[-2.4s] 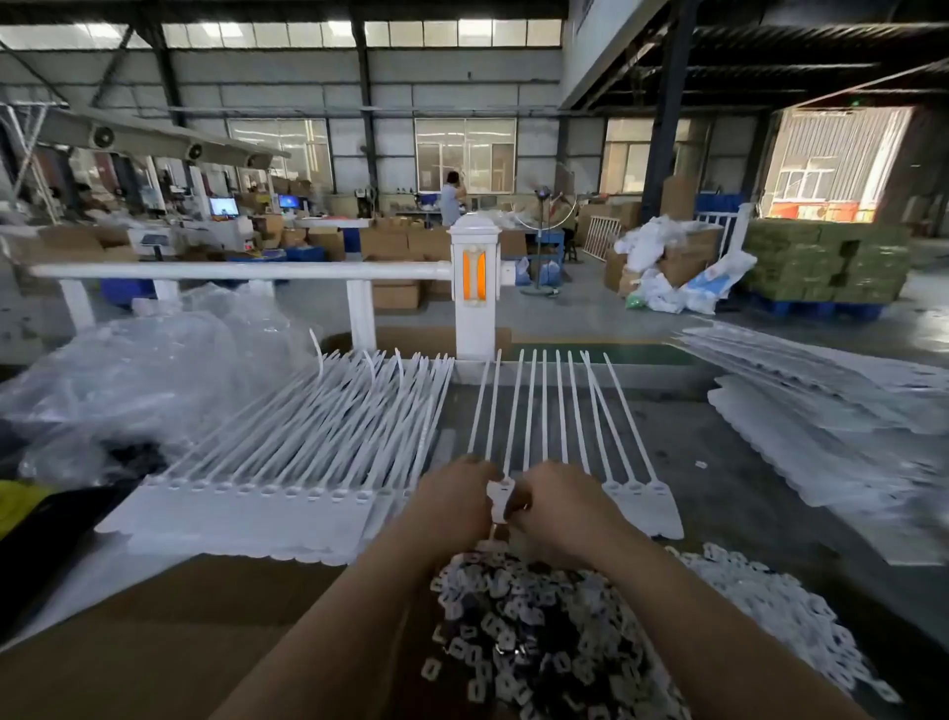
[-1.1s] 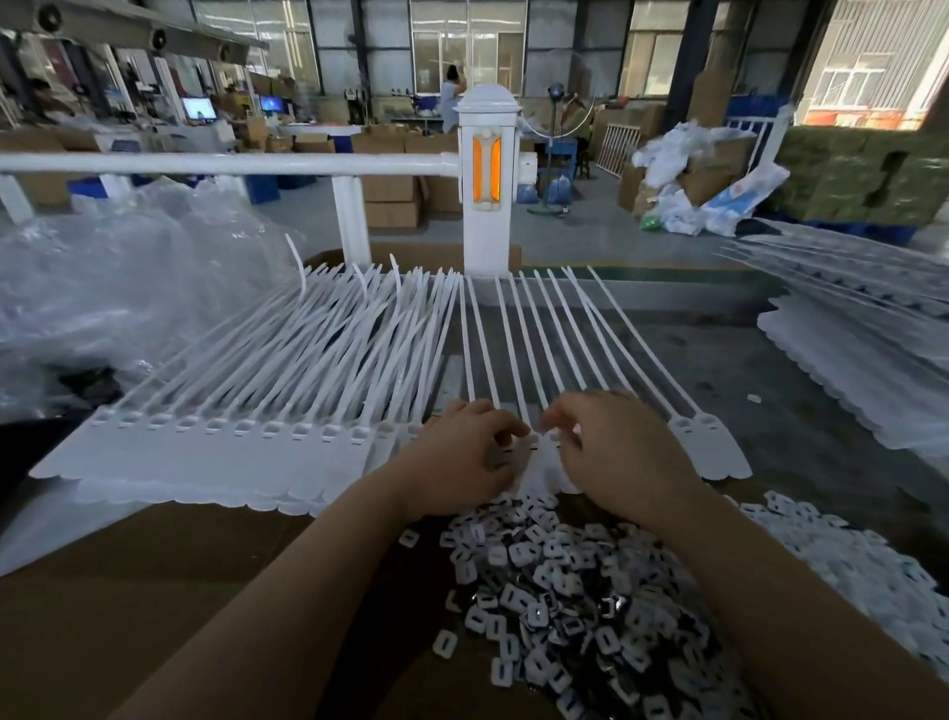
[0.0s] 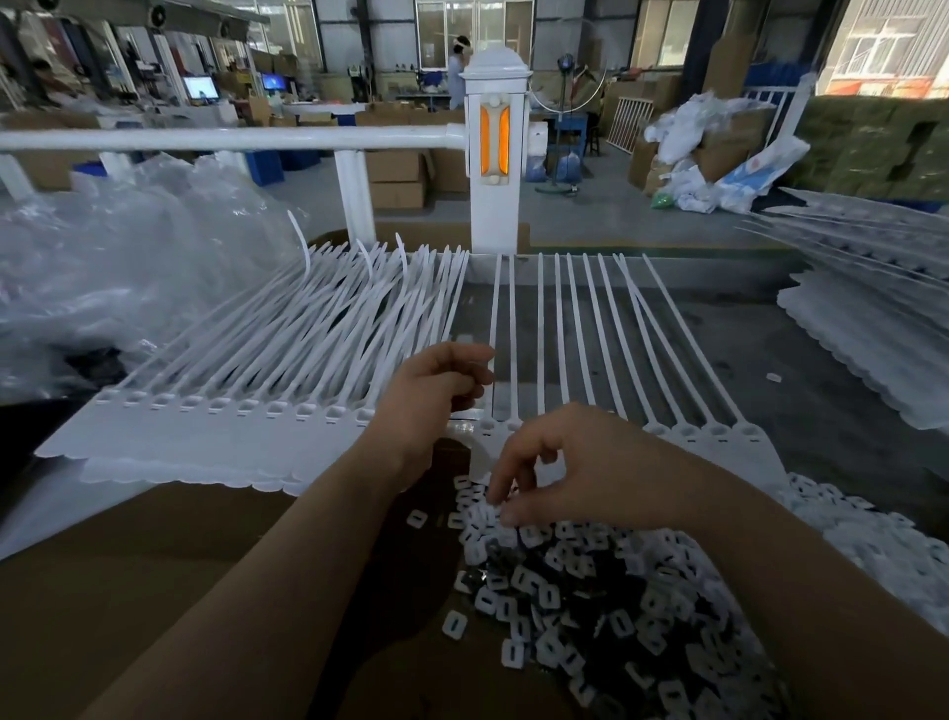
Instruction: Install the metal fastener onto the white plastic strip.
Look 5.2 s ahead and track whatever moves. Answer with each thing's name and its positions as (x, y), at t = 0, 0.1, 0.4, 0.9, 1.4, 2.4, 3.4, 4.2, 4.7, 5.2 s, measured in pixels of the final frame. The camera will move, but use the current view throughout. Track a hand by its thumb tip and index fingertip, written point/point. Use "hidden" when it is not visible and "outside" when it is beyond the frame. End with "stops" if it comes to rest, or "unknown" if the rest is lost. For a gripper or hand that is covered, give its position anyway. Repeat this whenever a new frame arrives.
small metal fastener: hidden hidden (489, 558) (497, 560) (490, 483) (543, 411) (513, 399) (478, 423) stops
left hand: (461, 389)/(492, 357) (463, 389)/(497, 362) (465, 395)/(502, 370) (470, 397)/(505, 377) (480, 393)/(507, 377) (530, 442)/(538, 432) (465, 396)/(476, 367) (451, 395)/(445, 359) (450, 394)/(446, 361) (446, 384)/(463, 355)
right hand: (490, 517)/(484, 503) (491, 547)/(485, 521) (488, 570)/(476, 530) (491, 573)/(480, 542) (481, 477)/(487, 482) (545, 412)/(540, 417) (516, 389)/(525, 414) (489, 411)/(503, 422) (473, 421)/(484, 417) (469, 424)/(468, 415)

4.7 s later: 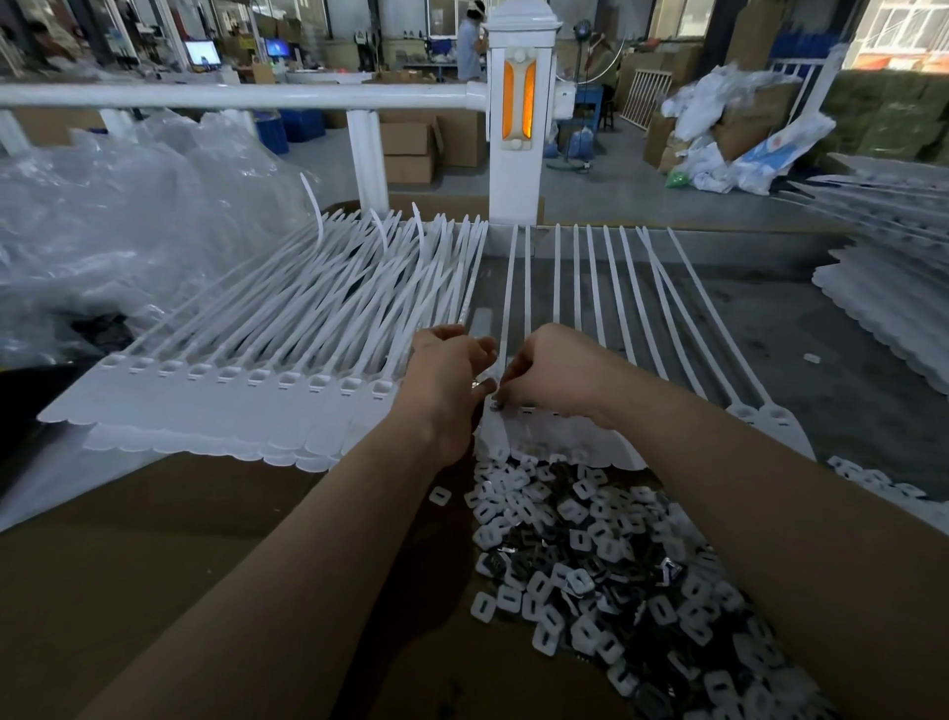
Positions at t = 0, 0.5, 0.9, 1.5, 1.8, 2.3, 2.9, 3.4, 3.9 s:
small metal fastener: hidden hidden hidden hidden hidden (488, 495) (513, 382) (526, 364) (505, 384)
left hand: (474, 366)/(470, 331) (471, 355)/(489, 324) (467, 376)/(497, 376) (471, 386)/(508, 389) (476, 376)/(498, 377) (475, 379)/(495, 378) (506, 370)/(520, 383) (512, 366)/(521, 363) (499, 377)/(507, 382)
right hand: (498, 395)/(508, 392) (494, 398)/(493, 388) (528, 383)/(516, 384) (523, 388)/(512, 391) (507, 476)/(492, 459) (481, 499)/(464, 489) (509, 385)/(517, 387) (572, 430)/(550, 417) (567, 430)/(548, 422)

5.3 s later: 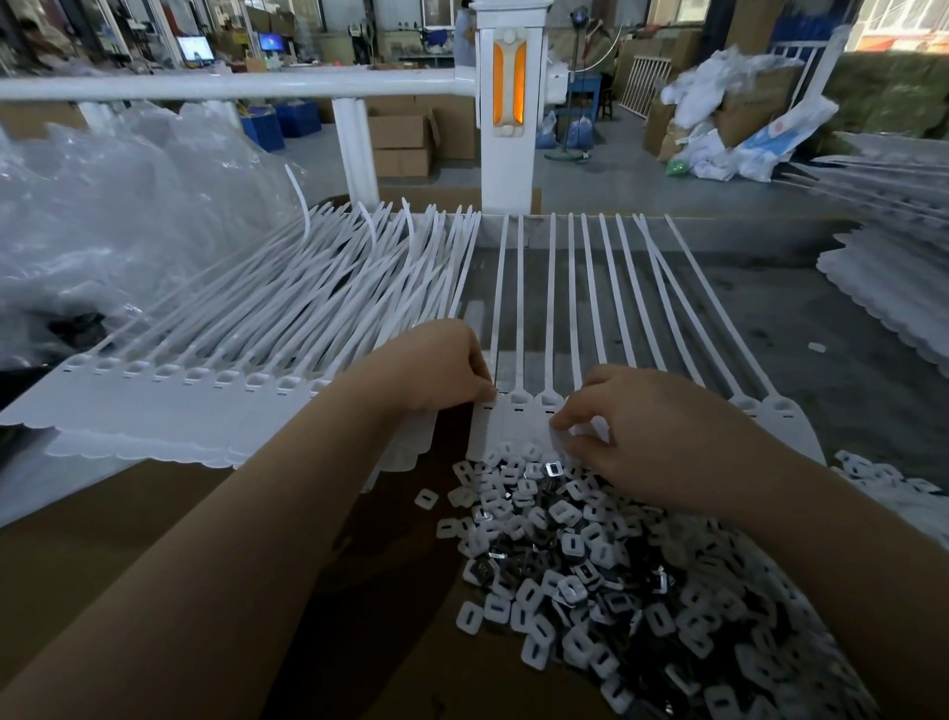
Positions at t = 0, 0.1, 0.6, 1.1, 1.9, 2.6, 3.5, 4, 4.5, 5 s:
small metal fastener: hidden hidden hidden (541, 471) (562, 364) (573, 376) (527, 400) (527, 404) hidden hidden
left hand: (495, 385)/(488, 389) (496, 386)/(485, 385) (501, 391)/(497, 386) (508, 382)/(502, 378) (552, 378)/(554, 377) (514, 408)/(510, 372) (518, 436)/(498, 389) stops
right hand: (558, 428)/(537, 420) (560, 425)/(538, 420) (532, 490)/(528, 479) (541, 464)/(527, 471) (573, 354)/(553, 342) (571, 377)/(577, 389) (530, 397)/(540, 400) (535, 403)/(544, 397) (519, 460)/(511, 449) (523, 497)/(502, 479)

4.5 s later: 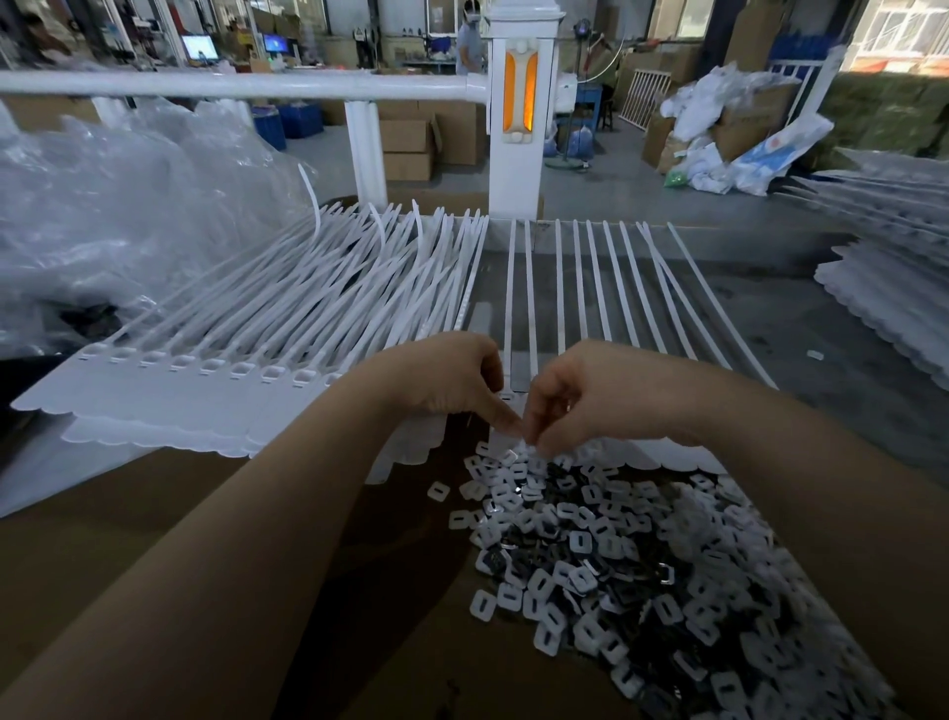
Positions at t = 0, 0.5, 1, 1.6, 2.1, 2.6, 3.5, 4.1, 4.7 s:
small metal fastener: hidden hidden hidden hidden hidden (506, 513) (536, 392) stops
left hand: (524, 429)/(505, 388) (521, 427)/(504, 387) (512, 424)/(504, 389) (525, 387)/(499, 387) (527, 392)/(501, 389) (527, 391)/(501, 391) (522, 405)/(505, 391) (522, 423)/(505, 392) (520, 421)/(502, 391)
right hand: (529, 453)/(522, 441) (533, 488)/(513, 470) (505, 496)/(490, 475) (492, 499)/(474, 493) (512, 486)/(487, 480) (498, 506)/(483, 508) (542, 393)/(531, 393) (535, 389)/(523, 388) (527, 390)/(521, 385)

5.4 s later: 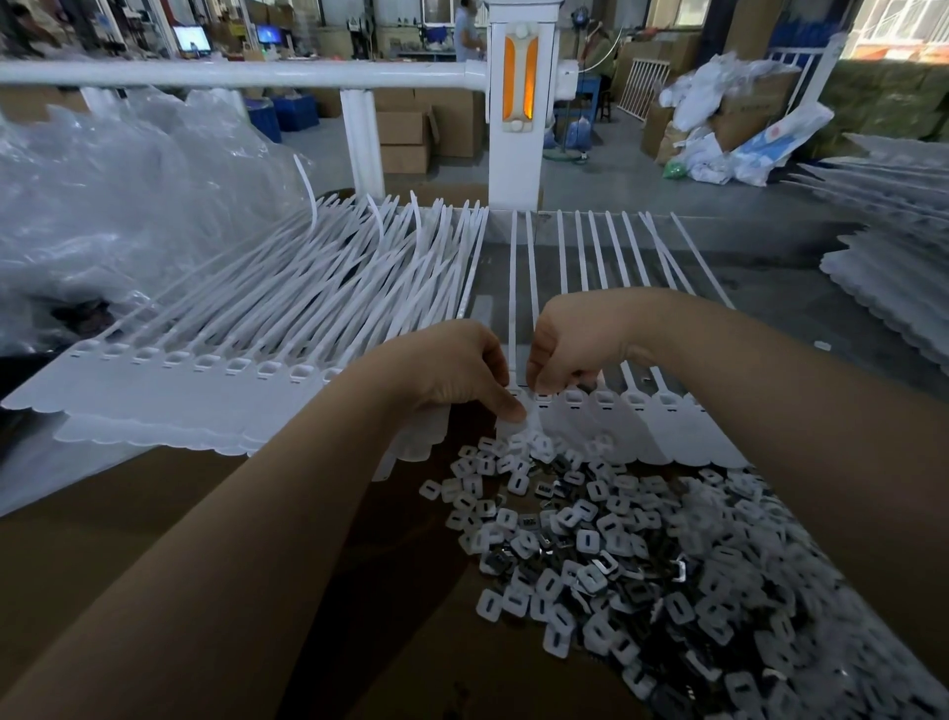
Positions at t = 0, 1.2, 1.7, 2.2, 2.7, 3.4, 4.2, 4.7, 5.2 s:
small metal fastener: hidden (535, 492) (582, 391) (565, 389) (569, 392) (573, 395) (573, 387) (567, 390) (568, 394)
right hand: (540, 389)/(542, 388) (520, 472)/(514, 479) (591, 391)/(580, 392) (571, 386)/(561, 389) (570, 395)/(571, 396) (606, 440)/(592, 424) (574, 378)/(578, 382) (572, 394)/(579, 395) (561, 399)/(591, 395)

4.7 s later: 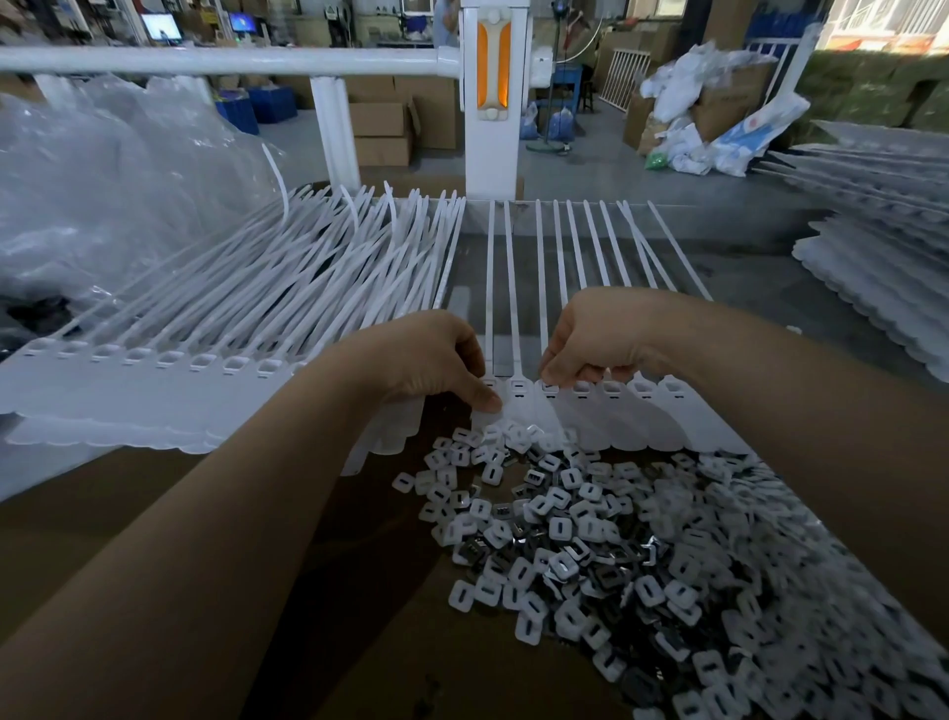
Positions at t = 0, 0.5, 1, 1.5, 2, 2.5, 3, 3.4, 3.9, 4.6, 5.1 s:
small metal fastener: hidden hidden (520, 486) (513, 479) (582, 386) (592, 394) (585, 398) (581, 389) (582, 389) hidden hidden
right hand: (548, 385)/(556, 385) (538, 389)/(568, 384) (505, 485)/(500, 473) (508, 473)/(500, 476) (583, 380)/(576, 388) (588, 398)/(586, 393) (592, 405)/(599, 398) (592, 400)/(591, 392) (586, 410)/(600, 407) (531, 449)/(527, 442) (492, 486)/(490, 474)

